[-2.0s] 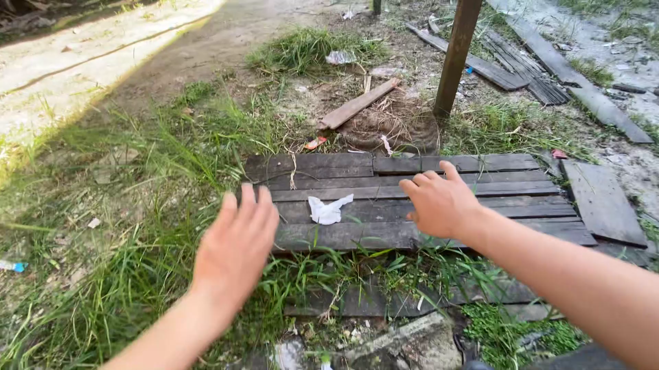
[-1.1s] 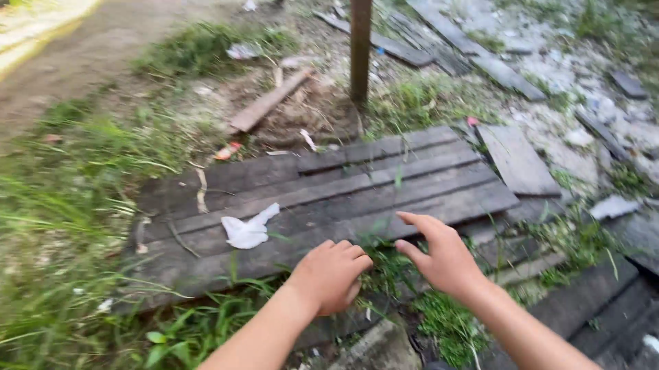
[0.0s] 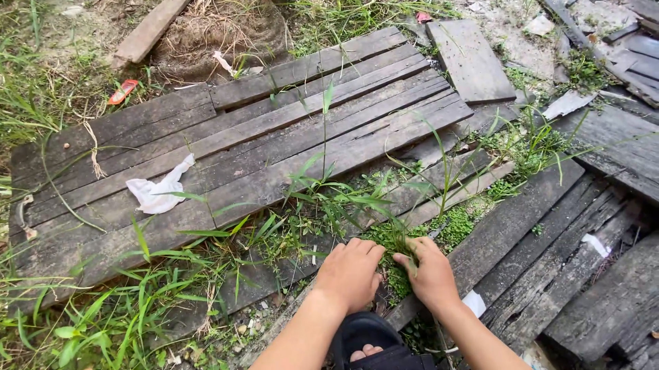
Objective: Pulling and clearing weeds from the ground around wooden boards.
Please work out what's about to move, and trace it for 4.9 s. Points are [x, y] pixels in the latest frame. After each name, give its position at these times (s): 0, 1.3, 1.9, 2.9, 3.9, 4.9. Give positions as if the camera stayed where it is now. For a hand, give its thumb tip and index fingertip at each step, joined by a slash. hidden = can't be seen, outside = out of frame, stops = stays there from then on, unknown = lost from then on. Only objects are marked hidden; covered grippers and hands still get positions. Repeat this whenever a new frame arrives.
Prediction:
white cord piece: [441, 334] [441, 334] [441, 334] [432, 225] [446, 192] [426, 222]
small grass tuft: [402, 238] [367, 184] [362, 189] stops
left hand: [379, 280]/[380, 255] [346, 242]/[346, 213] [348, 265]/[354, 240] [347, 272]/[350, 249] [341, 270]/[346, 248] [349, 269]/[354, 249]
right hand: [396, 256]/[403, 242] [387, 186]/[393, 162] [386, 264]/[381, 233] [407, 235]/[408, 225] [405, 227]/[415, 202] [416, 245]/[415, 232]

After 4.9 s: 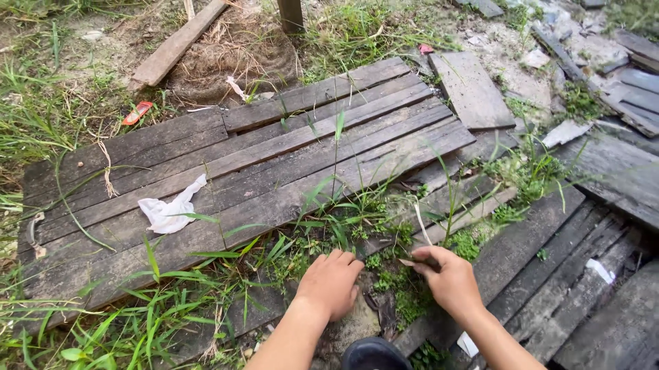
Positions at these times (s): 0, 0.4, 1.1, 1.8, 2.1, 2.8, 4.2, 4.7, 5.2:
white cord piece: [428, 242] [448, 252] [420, 271] [409, 185] [322, 106] [259, 122] stops
tall broad-bladed weed clump: [329, 216] [329, 216] [329, 216] [329, 216] [329, 216] hidden [334, 225] [316, 243] [293, 257]
left hand: [352, 287]/[357, 267] [376, 294]/[378, 275] [370, 295]/[377, 281] [281, 234]/[296, 215] [133, 202]/[140, 159] outside [259, 334]/[265, 301] [242, 347]/[249, 315] [237, 318]/[242, 289]
right hand: [418, 264]/[418, 251] [432, 277]/[433, 262] [416, 296]/[409, 283] [402, 229]/[401, 216] [316, 136]/[325, 122] [112, 42]/[127, 17] [334, 249]/[341, 233] [312, 246]/[324, 251] [276, 265]/[295, 270]

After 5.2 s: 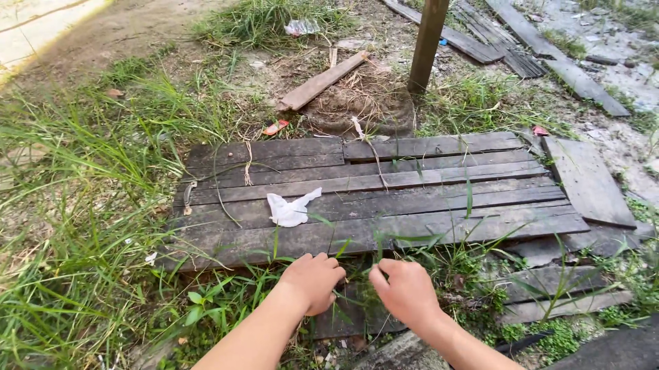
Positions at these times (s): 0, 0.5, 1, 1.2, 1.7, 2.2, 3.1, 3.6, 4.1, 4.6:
tall broad-bladed weed clump: [396, 262] [410, 263] [404, 264] [398, 264] [397, 270] [427, 257] [436, 235] stops
thin long-stemmed grass tuft: hidden hidden hidden hidden hidden hidden [538, 281] [556, 297] outside [628, 279]
left hand: [332, 300]/[338, 279] [328, 307]/[334, 286] [330, 307]/[336, 284] [334, 307]/[336, 287] [345, 303]/[341, 288] [366, 280]/[367, 262] [476, 297]/[474, 281] [475, 295]/[468, 281] [488, 281]/[484, 270] [534, 272]/[532, 261]
right hand: [375, 267]/[386, 277] [398, 271]/[417, 268] [398, 251]/[400, 257] [402, 250]/[398, 253] [421, 235]/[412, 253] [443, 223]/[460, 213] [534, 299]/[552, 289] [546, 303]/[534, 306] [639, 280]/[628, 298] [592, 296]/[647, 283]

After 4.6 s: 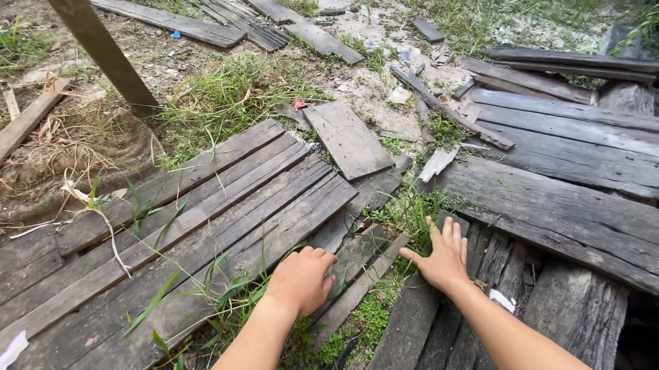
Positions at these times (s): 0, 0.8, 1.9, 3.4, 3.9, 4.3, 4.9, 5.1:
thin long-stemmed grass tuft: [420, 221] [420, 210] [296, 220] [323, 228] stops
left hand: [332, 280]/[331, 264] [333, 275]/[328, 271] [176, 326]/[189, 279] outside outside outside outside outside
right hand: [402, 251]/[433, 217] [420, 228]/[421, 234] [269, 284]/[277, 225] [212, 278]/[206, 226] outside outside outside/[206, 369] outside

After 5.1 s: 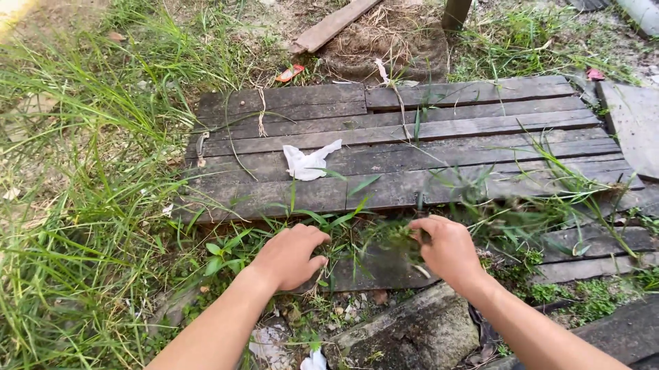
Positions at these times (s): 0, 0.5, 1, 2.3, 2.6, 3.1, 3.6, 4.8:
small-leaved weed clump: [399, 238] [386, 236] [386, 236] [400, 224] [399, 244] [410, 254] [395, 235] hidden
left hand: [323, 260]/[325, 237] [307, 264]/[313, 237] [307, 265]/[317, 232] [315, 253]/[337, 219] [315, 258]/[347, 235] [345, 274]/[342, 252] [324, 250]/[331, 250] [327, 267]/[312, 256]
right hand: [422, 236]/[412, 225] [397, 255]/[403, 226] [380, 258]/[381, 221] [402, 230]/[400, 217] [397, 264]/[388, 223] [425, 256]/[405, 242] [409, 241]/[387, 221] [358, 246]/[345, 239]

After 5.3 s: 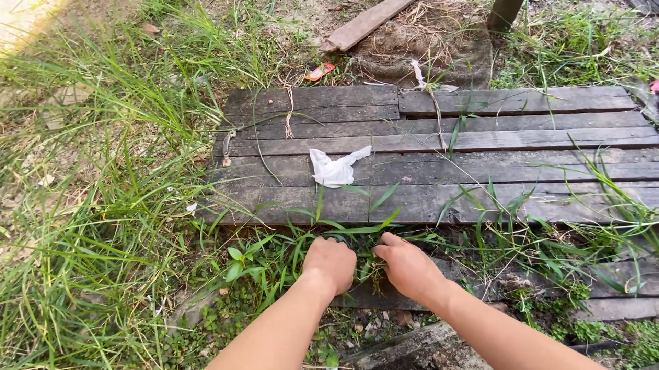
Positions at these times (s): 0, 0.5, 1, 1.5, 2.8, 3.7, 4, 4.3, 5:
leafy grass clump with roots: [368, 257] [375, 257] [387, 234] [406, 234] stops
left hand: [340, 273]/[339, 269] [345, 272]/[347, 274] [357, 258]/[351, 251] [425, 181]/[428, 163] [374, 168]/[395, 147] [256, 288]/[271, 270] [247, 303]/[268, 280] [258, 320]/[270, 281] [275, 268]/[274, 263]
right hand: [390, 266]/[378, 255] [399, 266]/[389, 254] [413, 228]/[399, 209] [459, 131]/[458, 125] [431, 168]/[439, 158] [340, 257]/[333, 233] [327, 264]/[318, 239] [328, 292]/[308, 256] [322, 280]/[315, 266]

